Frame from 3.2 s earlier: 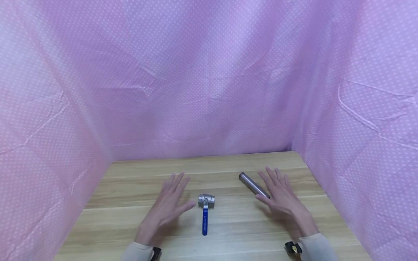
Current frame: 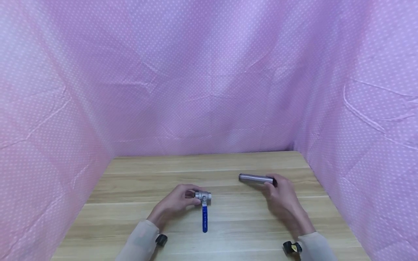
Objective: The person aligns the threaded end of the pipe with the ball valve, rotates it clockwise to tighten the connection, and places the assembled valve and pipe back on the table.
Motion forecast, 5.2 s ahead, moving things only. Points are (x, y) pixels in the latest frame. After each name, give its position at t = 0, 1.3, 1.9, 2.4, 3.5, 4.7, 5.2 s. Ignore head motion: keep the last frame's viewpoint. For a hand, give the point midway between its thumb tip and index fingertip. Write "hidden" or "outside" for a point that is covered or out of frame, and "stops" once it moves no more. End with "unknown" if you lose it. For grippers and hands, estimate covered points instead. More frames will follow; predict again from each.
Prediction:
steel ball valve with blue handle: (204, 198) (205, 180) (203, 184) (205, 187) (200, 184) (198, 180) (198, 177)
threaded steel pipe: (257, 179) (252, 176) (249, 181) (248, 184) (242, 180) (239, 176) (238, 173)
left hand: (200, 199) (200, 180) (198, 183) (200, 186) (195, 184) (192, 179) (192, 175)
right hand: (266, 181) (268, 180) (266, 184) (264, 186) (259, 182) (258, 176) (258, 175)

